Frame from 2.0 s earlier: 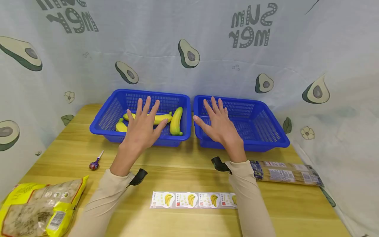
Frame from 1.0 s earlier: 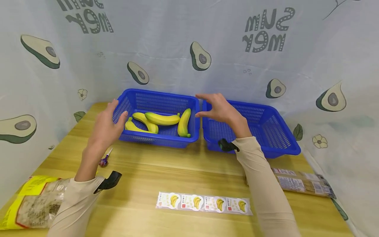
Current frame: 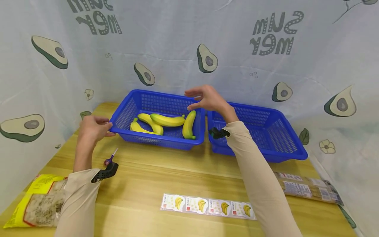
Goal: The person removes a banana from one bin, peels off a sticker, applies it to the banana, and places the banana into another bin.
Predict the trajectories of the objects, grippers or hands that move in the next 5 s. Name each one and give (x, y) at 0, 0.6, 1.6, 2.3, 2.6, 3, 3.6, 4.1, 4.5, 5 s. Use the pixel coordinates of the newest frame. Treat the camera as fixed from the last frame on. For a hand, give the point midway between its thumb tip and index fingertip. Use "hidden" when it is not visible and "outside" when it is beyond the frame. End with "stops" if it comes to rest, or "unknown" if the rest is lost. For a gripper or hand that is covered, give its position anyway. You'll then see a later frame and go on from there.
yellow banana: (168, 121) (168, 121) (168, 123) (170, 125) (167, 121) (165, 112) (176, 124) (184, 136) (188, 144) (192, 152)
left hand: (114, 122) (116, 123) (116, 123) (116, 123) (116, 123) (115, 123) (115, 124) (113, 123) (130, 114) (172, 129)
right hand: (193, 101) (182, 109) (179, 121) (181, 123) (179, 120) (177, 114) (189, 121) (200, 133) (205, 140) (210, 148)

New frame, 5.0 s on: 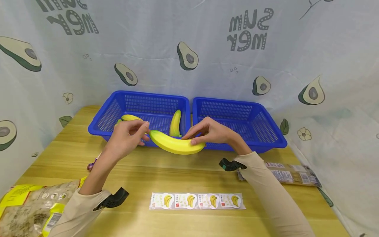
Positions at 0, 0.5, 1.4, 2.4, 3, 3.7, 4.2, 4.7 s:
yellow banana: (176, 146) (181, 155) (189, 171) (192, 172) (191, 171) (192, 170) stops
strip of banana stickers: (198, 201) (198, 201) (198, 201) (198, 201) (198, 201) (198, 201) (197, 202) (195, 208)
left hand: (156, 126) (166, 142) (175, 163) (178, 167) (177, 167) (189, 190) (219, 212) (218, 211)
right hand: (194, 142) (197, 151) (207, 172) (208, 174) (208, 174) (207, 172) (209, 171) (213, 168)

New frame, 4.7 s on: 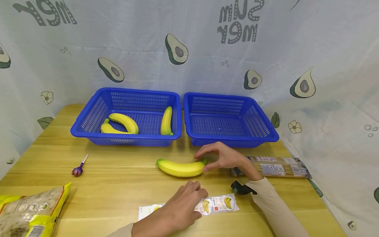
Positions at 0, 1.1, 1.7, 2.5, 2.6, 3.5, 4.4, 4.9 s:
strip of banana stickers: (189, 207) (183, 210) (175, 199) (173, 185) (173, 185) (173, 185) (172, 203) (178, 208)
white banana sticker: (224, 203) (220, 211) (208, 194) (199, 175) (199, 175) (198, 179) (197, 174) (195, 170)
left hand: (212, 209) (204, 209) (200, 193) (194, 178) (195, 178) (194, 177) (203, 199) (202, 207)
right hand: (206, 166) (208, 164) (206, 167) (202, 175) (203, 176) (208, 175) (208, 170) (203, 166)

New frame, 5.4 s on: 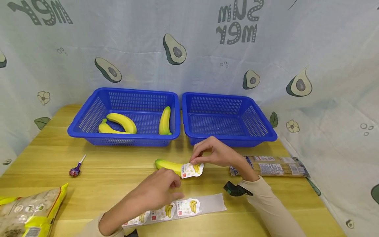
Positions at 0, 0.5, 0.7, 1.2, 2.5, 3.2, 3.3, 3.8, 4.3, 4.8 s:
yellow banana: (179, 169) (179, 169) (179, 169) (179, 169) (182, 171) (182, 171) (182, 170) (182, 171) (183, 173) (186, 173)
white banana sticker: (192, 170) (189, 168) (188, 168) (184, 170) (183, 172) (182, 171) (182, 171) (184, 171) (185, 173) (187, 174)
left hand: (188, 196) (186, 166) (184, 167) (180, 169) (182, 170) (185, 172) (185, 172) (181, 172) (181, 173) (184, 170)
right hand: (199, 165) (197, 163) (198, 164) (194, 167) (190, 171) (191, 172) (192, 171) (193, 172) (189, 171) (188, 169)

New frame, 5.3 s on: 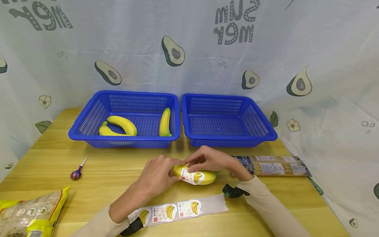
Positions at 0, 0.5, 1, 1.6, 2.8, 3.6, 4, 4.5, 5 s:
yellow banana: (191, 176) (203, 180) (214, 178) (210, 162) (200, 126) (198, 117) (196, 116) (194, 113) (195, 117)
white banana sticker: (192, 176) (206, 182) (217, 179) (211, 162) (198, 122) (196, 112) (195, 111) (192, 108) (193, 112)
left hand: (189, 172) (192, 155) (191, 143) (196, 141) (195, 137) stops
right hand: (193, 169) (204, 171) (215, 166) (215, 147) (207, 112) (206, 103) (204, 104) (202, 103) (202, 108)

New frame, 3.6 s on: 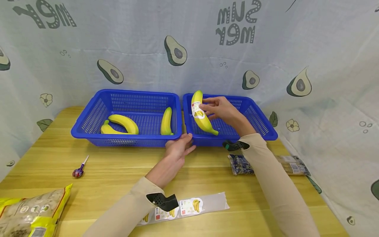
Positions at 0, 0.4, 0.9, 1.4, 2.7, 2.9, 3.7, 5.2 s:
yellow banana: (200, 117) (198, 116) (196, 113) (196, 117) (197, 125) (196, 125) (197, 126) (197, 128)
white banana sticker: (198, 111) (196, 111) (194, 108) (194, 111) (195, 123) (195, 124) (196, 126) (196, 127)
left hand: (197, 136) (198, 135) (198, 136) (197, 136) (198, 135) (198, 135) (198, 135) (195, 151)
right hand: (207, 103) (205, 104) (203, 103) (203, 108) (202, 121) (202, 122) (203, 120) (191, 100)

